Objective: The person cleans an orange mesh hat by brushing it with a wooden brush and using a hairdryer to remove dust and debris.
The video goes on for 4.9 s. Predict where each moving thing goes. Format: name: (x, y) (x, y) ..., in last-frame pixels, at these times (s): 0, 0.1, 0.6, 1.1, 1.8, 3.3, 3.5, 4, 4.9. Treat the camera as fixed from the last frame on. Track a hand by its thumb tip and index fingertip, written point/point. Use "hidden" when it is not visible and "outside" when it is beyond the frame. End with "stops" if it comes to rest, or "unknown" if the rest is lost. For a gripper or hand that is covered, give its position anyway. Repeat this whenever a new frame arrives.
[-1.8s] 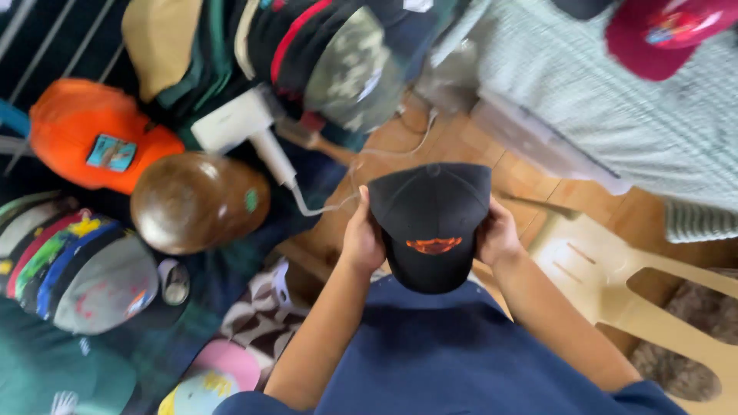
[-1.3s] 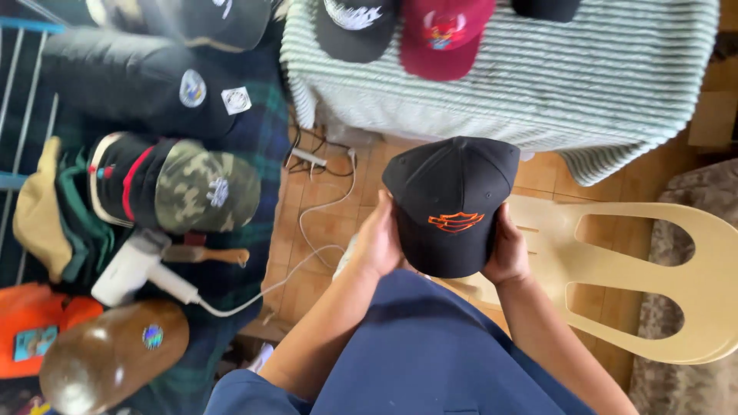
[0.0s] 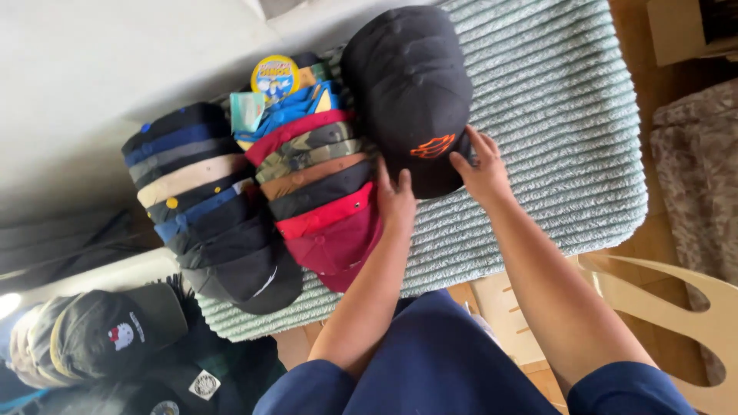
black cap with orange logo: (424, 129) (422, 135) (406, 133) hidden hidden hidden hidden hidden hidden
stack of flattened cardboard window boxes: hidden hidden hidden hidden (525, 408) (525, 408) (525, 408) outside (510, 408)
left hand: (405, 166)/(379, 153) (399, 168)/(375, 160) (405, 182)/(378, 165) outside outside outside outside outside outside
right hand: (451, 156)/(466, 127) (450, 166)/(460, 137) outside outside outside outside outside outside outside

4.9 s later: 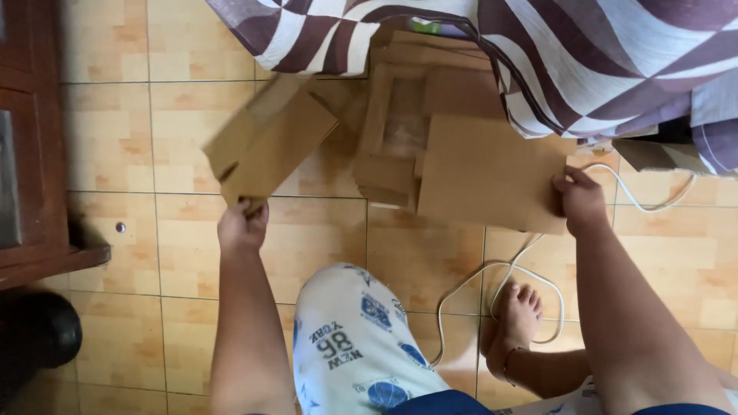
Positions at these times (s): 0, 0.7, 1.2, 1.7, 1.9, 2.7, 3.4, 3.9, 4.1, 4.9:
single flattened cardboard box: (270, 138) (281, 138) (415, 154) (427, 119) (425, 124) (440, 124) (451, 123) (454, 119) (453, 122) (436, 101)
stack of flattened cardboard window boxes: (490, 156) (447, 167) (472, 201) (493, 182) (493, 182) (489, 192) (503, 188) (510, 178) (507, 176) (477, 181)
left hand: (251, 200)/(243, 192) (232, 210)/(231, 201) (331, 193)/(328, 171) (367, 158)/(350, 136) (357, 158)/(354, 138) (405, 127)/(364, 125) (410, 125)/(375, 124) (412, 118)/(373, 122) (419, 138)/(382, 123) (424, 140)/(395, 121)
right hand: (555, 180)/(558, 169) (501, 203)/(508, 198) (492, 183)/(491, 172) (539, 199)/(542, 189) (548, 228)/(552, 223) (511, 217)/(506, 226) (488, 203)/(500, 206) (489, 194)/(495, 190) (503, 183)/(490, 179) (473, 222)/(467, 224)

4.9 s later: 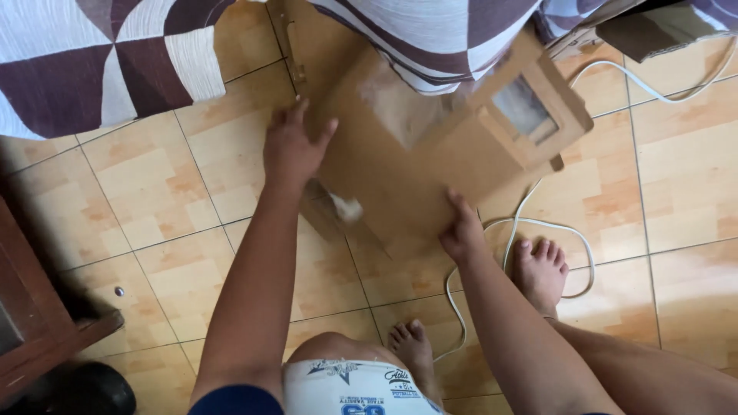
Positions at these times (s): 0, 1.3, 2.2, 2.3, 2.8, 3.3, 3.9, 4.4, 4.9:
stack of flattened cardboard window boxes: (432, 144) (257, 262) hidden hidden hidden hidden hidden hidden hidden
left hand: (341, 121)/(307, 108) (202, 303)/(183, 292) unknown
right hand: (449, 189)/(447, 191) (297, 211)/(308, 162) unknown

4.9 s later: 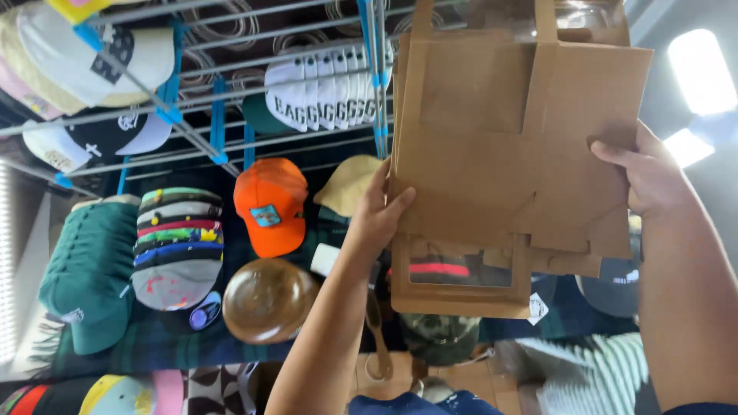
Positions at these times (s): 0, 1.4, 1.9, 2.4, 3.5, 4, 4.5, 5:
stack of flattened cardboard window boxes: (513, 150) (482, 49) hidden hidden hidden hidden hidden hidden
orange mesh cap with turtle patch: (271, 210) (271, 210) (271, 210) (271, 210) (244, 189) (277, 328) (239, 306) (211, 342)
left hand: (411, 189)/(401, 156) (412, 100)/(390, 79) (269, 290)/(267, 273) (241, 289)/(238, 269) (224, 230)/(233, 226) (220, 313)/(231, 307) (186, 300)/(204, 290) (217, 297)/(229, 288)
right hand: (596, 146)/(604, 118) (546, 18)/(548, 32) (411, 287)/(401, 279) (282, 271)/(281, 251) (302, 325)/(304, 310) (289, 323)/(283, 311) (269, 331)/(256, 308) (275, 302)/(263, 305)

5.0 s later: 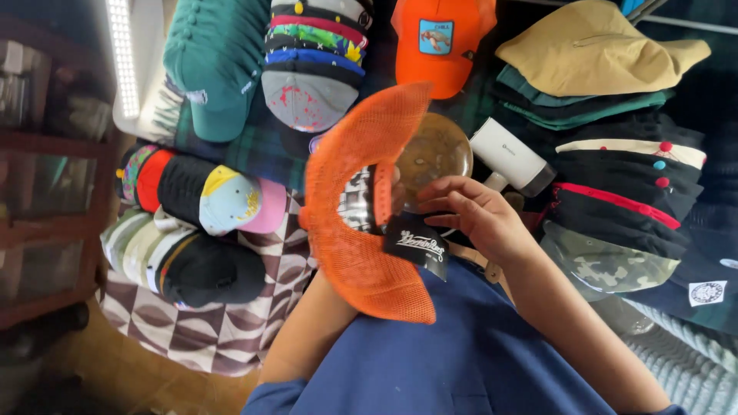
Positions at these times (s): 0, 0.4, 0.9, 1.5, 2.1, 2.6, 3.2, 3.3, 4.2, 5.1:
orange mesh cap with turtle patch: (360, 205) (458, 204) (416, 168) stops
left hand: (376, 158)/(387, 149) (404, 164)/(411, 154) (335, 194)/(334, 187) (397, 228)/(371, 207) (426, 221)/(367, 184) (425, 217)/(367, 181) (438, 221)/(370, 180) (421, 225)/(371, 182) (406, 156)/(389, 116) (449, 142)/(462, 133)
right hand: (454, 196)/(432, 189) (449, 205)/(434, 201) (483, 118)/(465, 120) (438, 98)/(437, 102) (418, 122)/(405, 108) (437, 112)/(418, 104) (400, 177)/(395, 139) (424, 160)/(418, 130) (453, 156)/(454, 126) (425, 177)/(468, 160)

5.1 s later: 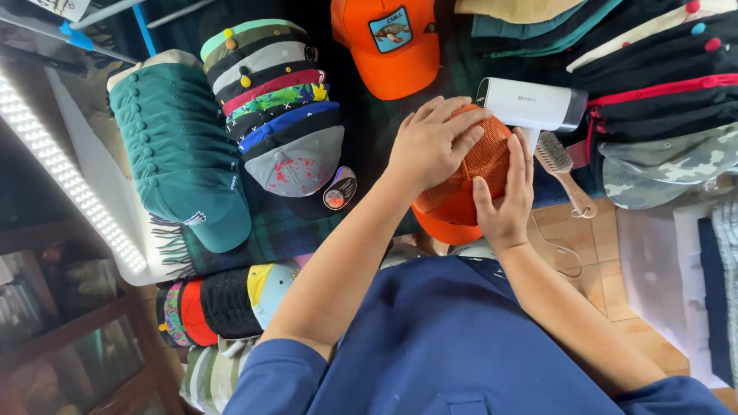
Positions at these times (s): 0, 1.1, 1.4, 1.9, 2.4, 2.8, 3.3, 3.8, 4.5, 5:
orange mesh cap with turtle patch: (461, 175) (453, 176) (455, 176) (447, 173) (452, 173) (450, 174) (453, 174) (449, 177) (452, 179) (445, 184)
wooden brush: (565, 173) (565, 173) (565, 173) (555, 163) (596, 164) (583, 147) (517, 164) (501, 165) (512, 131) (547, 148)
left hand: (482, 131)/(484, 113) (406, 179)/(394, 148) (403, 176)/(397, 144) (446, 222)/(410, 207) (473, 221)/(414, 211) (475, 216)/(409, 203) (445, 229)/(382, 169) (445, 217)/(389, 158) (417, 168)/(398, 139) (428, 174)/(412, 138)
right hand: (477, 177)/(512, 137) (495, 148)/(503, 117) (503, 146)/(499, 119) (560, 195)/(555, 167) (609, 198)/(607, 142) (596, 168)/(592, 137) (527, 195)/(524, 165) (515, 194)/(508, 174) (538, 166)/(527, 126) (582, 179)/(565, 142)

